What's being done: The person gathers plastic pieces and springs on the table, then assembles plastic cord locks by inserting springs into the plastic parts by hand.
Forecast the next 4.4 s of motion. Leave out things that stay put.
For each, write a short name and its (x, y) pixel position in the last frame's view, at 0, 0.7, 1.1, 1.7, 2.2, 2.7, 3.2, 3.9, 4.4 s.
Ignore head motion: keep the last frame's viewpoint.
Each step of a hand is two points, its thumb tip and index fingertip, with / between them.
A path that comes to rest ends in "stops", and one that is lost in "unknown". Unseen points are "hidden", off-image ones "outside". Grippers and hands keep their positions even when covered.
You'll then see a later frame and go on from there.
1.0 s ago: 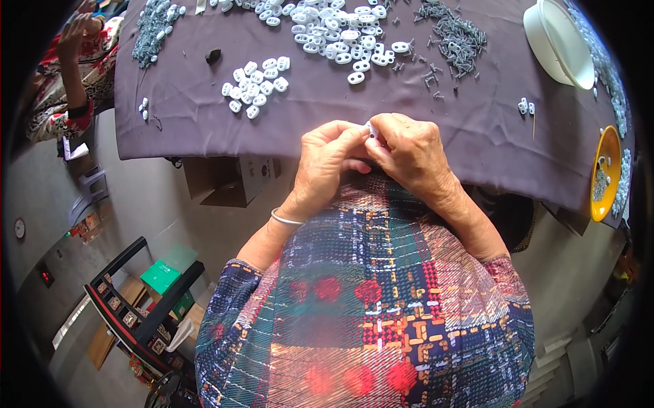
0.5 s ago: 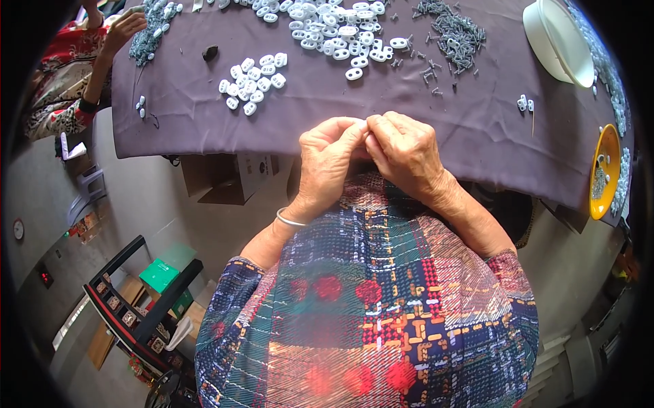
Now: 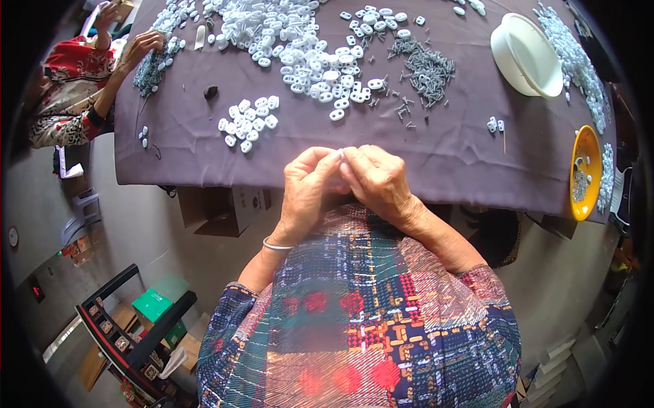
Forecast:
white assembled cord lock: (340, 154) hidden hidden hidden (300, 118) stops
small white plastic cord lock insert: hidden hidden hidden hidden hidden (408, 135) (404, 133) (376, 139) (368, 154)
small metal spring: hidden hidden hidden hidden hidden (360, 109) (359, 121) (359, 142) (363, 156)
left hand: (334, 156)/(340, 156) (309, 125)/(301, 124) (335, 120)/(329, 108) (338, 124)/(335, 116) (353, 130)/(351, 120) (355, 113)/(354, 106) (373, 110)/(369, 104) (354, 146)/(353, 133) (355, 161)/(352, 141)
right hand: (345, 163)/(351, 161) (380, 90)/(377, 83) (361, 88)/(364, 79) (373, 129)/(372, 125) (398, 133)/(395, 121) (408, 135)/(407, 125) (402, 135)/(401, 128) (383, 142)/(379, 135) (376, 156)/(372, 150)

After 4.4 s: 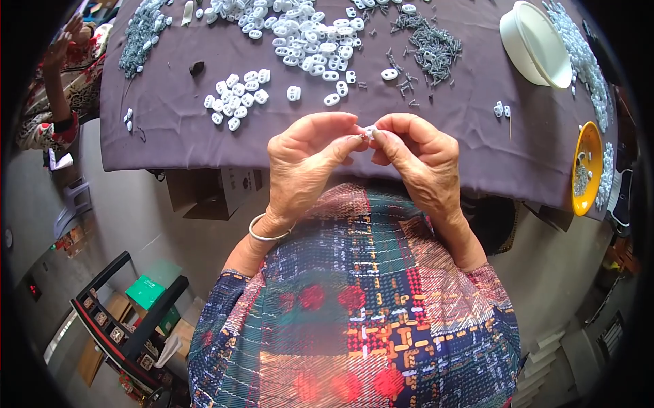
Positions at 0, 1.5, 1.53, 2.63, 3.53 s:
small white plastic cord lock insert: (369, 133) (355, 132) (355, 132) (355, 127) (378, 118)
small metal spring: (363, 135) (353, 141) (354, 141) (353, 131) (371, 122)
left hand: (355, 140)/(350, 118) (350, 135)/(346, 121) (350, 133)/(346, 120) (352, 131)/(353, 133) (292, 102)/(281, 95)
right hand: (378, 135)/(373, 128) (361, 130)/(356, 131) (361, 128)/(357, 130) (362, 124)/(359, 130) (383, 118)/(381, 120)

